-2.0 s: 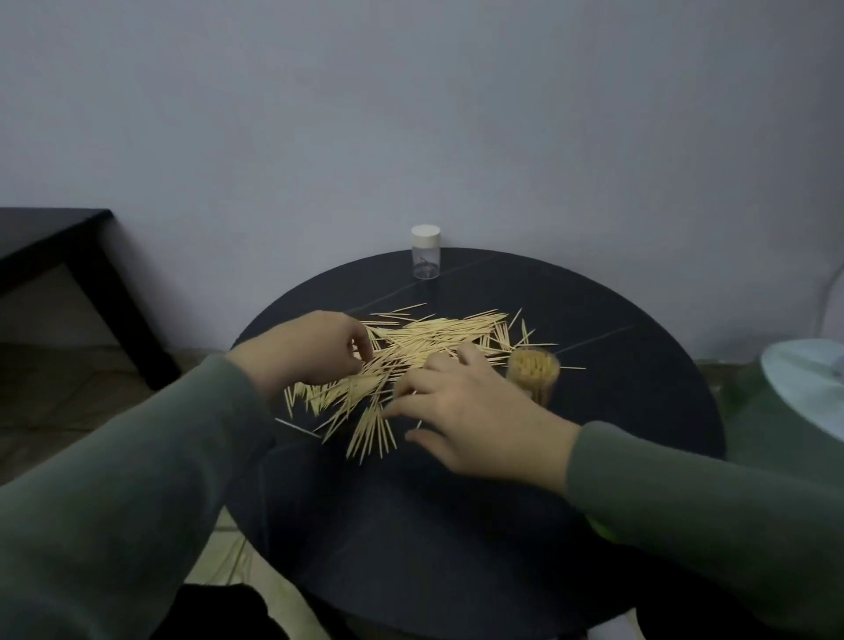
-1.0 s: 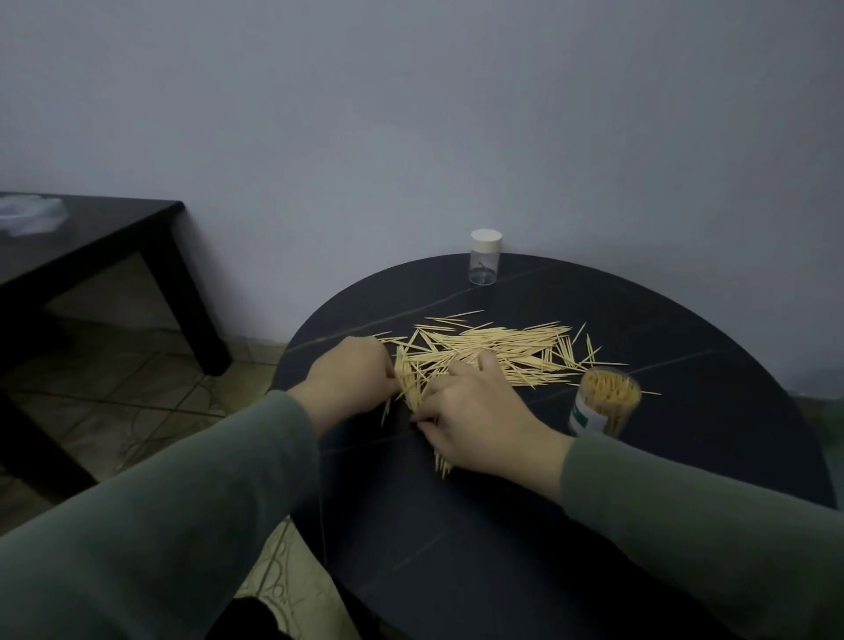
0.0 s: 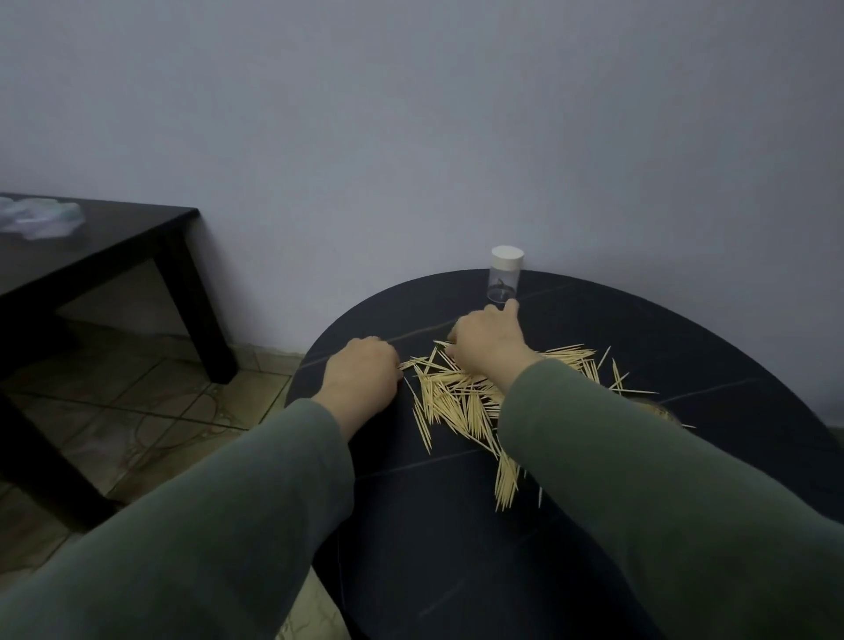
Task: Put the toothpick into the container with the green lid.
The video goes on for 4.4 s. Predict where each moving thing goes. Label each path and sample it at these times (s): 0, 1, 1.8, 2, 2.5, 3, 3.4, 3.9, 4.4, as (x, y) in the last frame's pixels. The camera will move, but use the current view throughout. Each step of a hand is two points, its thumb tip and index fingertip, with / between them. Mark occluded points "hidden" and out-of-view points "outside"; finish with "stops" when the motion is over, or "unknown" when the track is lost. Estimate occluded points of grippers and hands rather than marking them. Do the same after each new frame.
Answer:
small bunch of wooden toothpicks: hidden hidden hidden hidden (537, 357) (569, 353) (587, 347) (651, 341) (648, 401)
small bunch of wooden toothpicks: hidden hidden hidden hidden hidden hidden (541, 364) (617, 378) (628, 409)
left hand: (399, 364)/(394, 365) (471, 368)/(456, 359) (512, 364)/(511, 358) (513, 363)/(517, 352) (517, 360)/(513, 351) (523, 357)/(522, 351) (533, 359)/(529, 355) (604, 358)/(604, 350) (632, 392)/(634, 387)
right hand: (448, 341)/(459, 335) (524, 341)/(481, 329) (541, 368)/(530, 354) (544, 365)/(535, 354) (555, 355)/(548, 346) (572, 354)/(570, 344) (589, 352)/(587, 346) (644, 360)/(633, 349) (642, 409)/(629, 387)

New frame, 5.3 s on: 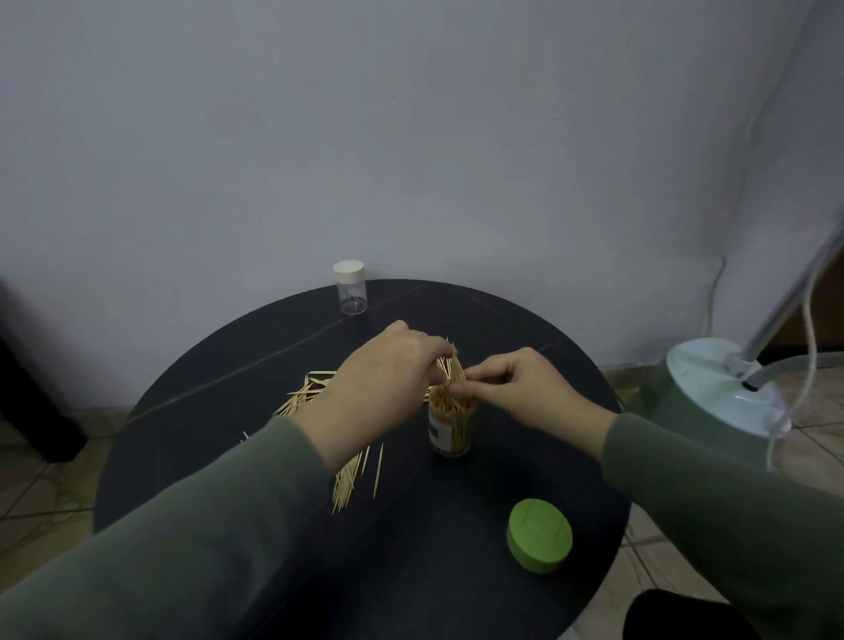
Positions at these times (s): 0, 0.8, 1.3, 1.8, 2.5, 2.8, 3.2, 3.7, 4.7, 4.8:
small bunch of wooden toothpicks: (456, 376) (466, 388) (466, 393) (461, 392) hidden hidden hidden hidden hidden hidden
small bunch of wooden toothpicks: (442, 380) (454, 396) (454, 397) (451, 389) hidden hidden hidden hidden hidden hidden
left hand: (448, 363)/(461, 341) (471, 366)/(476, 361) (468, 373)/(481, 353) (445, 381)/(453, 374) (472, 404)/(482, 363) (463, 412)/(476, 365) (465, 423)/(458, 352) (483, 440)/(492, 365) (471, 430)/(479, 381) (469, 417)/(476, 388)
right hand: (450, 388)/(445, 379) (457, 398)/(450, 390) (444, 425)/(459, 402) (439, 418)/(449, 395) (447, 417)/(460, 389) (445, 412)/(464, 401) (446, 410)/(458, 405) (447, 413)/(461, 396) (448, 414)/(454, 396) (449, 418)/(453, 396)

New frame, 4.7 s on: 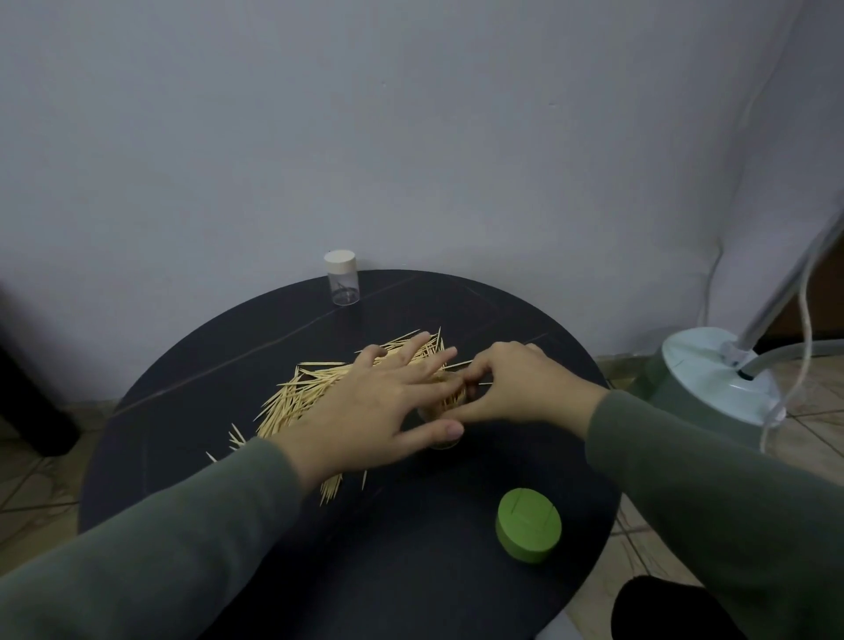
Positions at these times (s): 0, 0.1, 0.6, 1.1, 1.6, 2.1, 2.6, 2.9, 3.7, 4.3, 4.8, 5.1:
small bunch of wooden toothpicks: hidden hidden hidden hidden hidden hidden hidden hidden (449, 327) (448, 359) (450, 377) hidden
small bunch of wooden toothpicks: hidden hidden hidden hidden hidden hidden hidden hidden (401, 337) (434, 359) (439, 377) hidden
left hand: (459, 420)/(470, 371) (457, 407)/(465, 378) (390, 406)/(392, 396) (384, 389)/(385, 371) (381, 385)/(377, 379) (392, 383)/(386, 375) (393, 380)/(386, 376) (392, 374)/(384, 377) (402, 337)/(406, 343) (436, 357)/(447, 356) (441, 380)/(452, 329) (446, 399)/(460, 352)
right hand: (437, 404)/(444, 386) (438, 408)/(443, 386) (471, 378)/(469, 374) (425, 370)/(421, 348) (419, 366)/(408, 354) (425, 376)/(402, 365) (418, 374)/(401, 364) (420, 369)/(411, 362) (442, 317)/(433, 312) (442, 351)/(434, 343) (444, 405)/(434, 348) (436, 422)/(430, 374)

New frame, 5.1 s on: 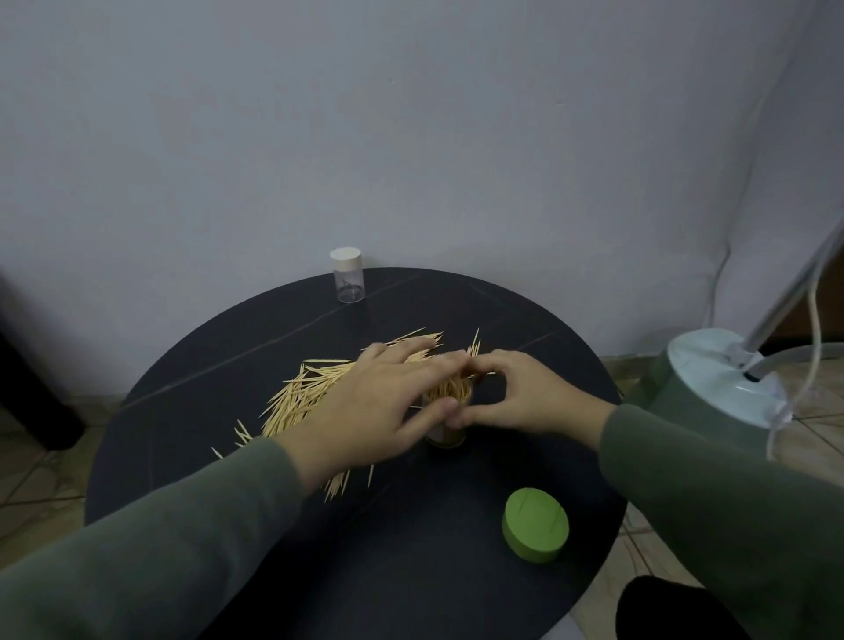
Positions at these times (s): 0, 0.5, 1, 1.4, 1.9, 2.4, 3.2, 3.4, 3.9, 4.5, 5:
small bunch of wooden toothpicks: hidden hidden hidden hidden hidden hidden (338, 473) (329, 475) (336, 465) (347, 427) (364, 396)
small bunch of wooden toothpicks: hidden hidden hidden hidden hidden hidden (256, 448) (259, 447) (289, 454) (309, 437) (301, 419)
left hand: (454, 398)/(468, 351) (455, 401)/(460, 372) (460, 424)/(472, 353) (440, 394)/(451, 362) (451, 418)/(461, 379) (437, 417)/(448, 375) (209, 452)/(274, 428) (225, 466)/(268, 422) (280, 455)/(286, 447) (308, 426)/(304, 426) (302, 418)/(301, 420)
right hand: (444, 421)/(437, 372) (441, 414)/(435, 383) (445, 412)/(436, 377) (445, 418)/(436, 370) (446, 418)/(435, 374) (448, 424)/(435, 368) (350, 456)/(301, 444) (327, 460)/(290, 452) (334, 449)/(326, 444) (357, 410)/(357, 408) (369, 385)/(362, 383)

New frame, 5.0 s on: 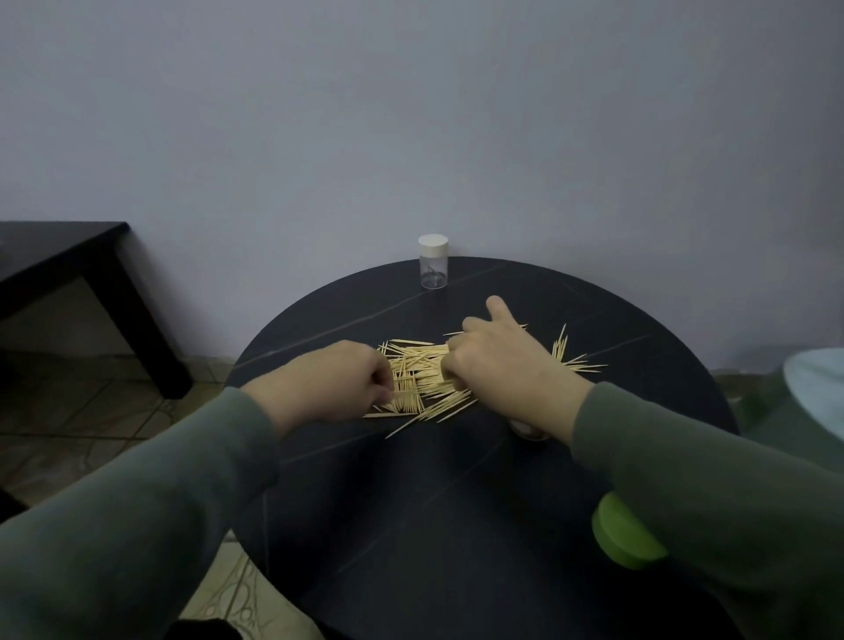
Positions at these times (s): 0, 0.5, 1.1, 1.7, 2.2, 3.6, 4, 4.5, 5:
small bunch of wooden toothpicks: (452, 379) (495, 310) (545, 360) (553, 380) hidden hidden hidden hidden hidden
small bunch of wooden toothpicks: (392, 393) (451, 315) (530, 362) (538, 378) hidden hidden hidden hidden hidden
left hand: (393, 393)/(392, 394) (450, 323)/(451, 324) (538, 361)/(534, 362) (526, 384)/(556, 352) (540, 400)/(554, 343) (316, 380)/(313, 368) (363, 384)/(365, 387) (394, 445)/(402, 409) (381, 433)/(398, 410)
right hand: (456, 369)/(449, 366) (484, 316)/(480, 310) (535, 365)/(533, 356) (527, 411)/(525, 366) (528, 407)/(525, 363) (350, 469)/(359, 467) (423, 410)/(428, 407) (438, 395)/(430, 388) (442, 393)/(439, 393)

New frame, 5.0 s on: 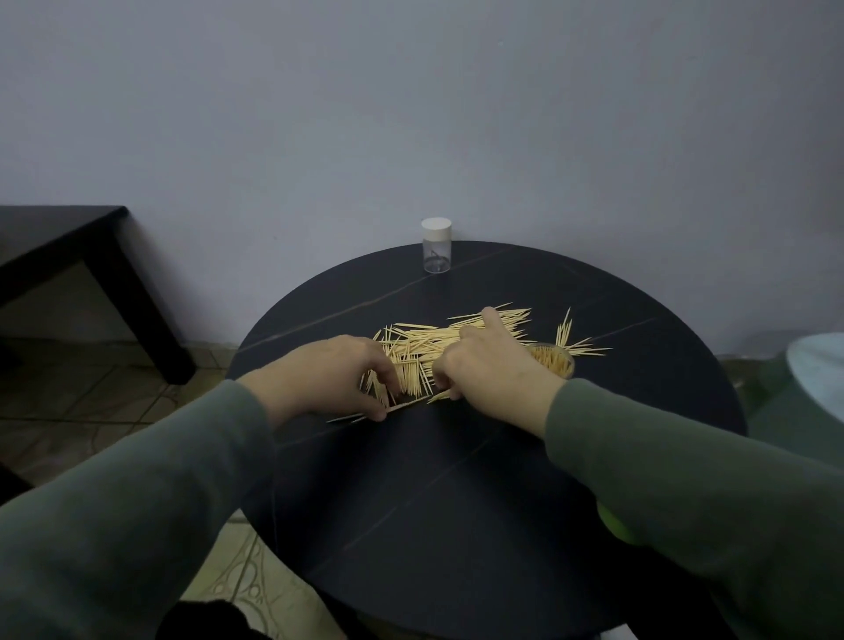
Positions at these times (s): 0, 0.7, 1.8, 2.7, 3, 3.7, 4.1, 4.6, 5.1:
small bunch of wooden toothpicks: (437, 396) (438, 393) (435, 390) (438, 365) (455, 310) (564, 328) (561, 347) (566, 349) hidden
small bunch of wooden toothpicks: hidden hidden (399, 393) (406, 377) (440, 324) (533, 321) (542, 342) (550, 359) hidden
left hand: (387, 415)/(403, 392) (387, 413)/(373, 411) (393, 383)/(404, 381) (407, 376)/(416, 373) (435, 335)/(438, 334) (541, 326)/(536, 297) (546, 336)/(559, 310) (553, 362)/(556, 340) (582, 384)/(585, 329)
right hand: (447, 376)/(444, 375) (453, 372)/(453, 372) (449, 373)/(445, 358) (455, 362)/(450, 355) (460, 307)/(455, 305) (551, 338)/(551, 330) (543, 352)/(543, 343) (543, 382)/(538, 318) (547, 385)/(536, 351)

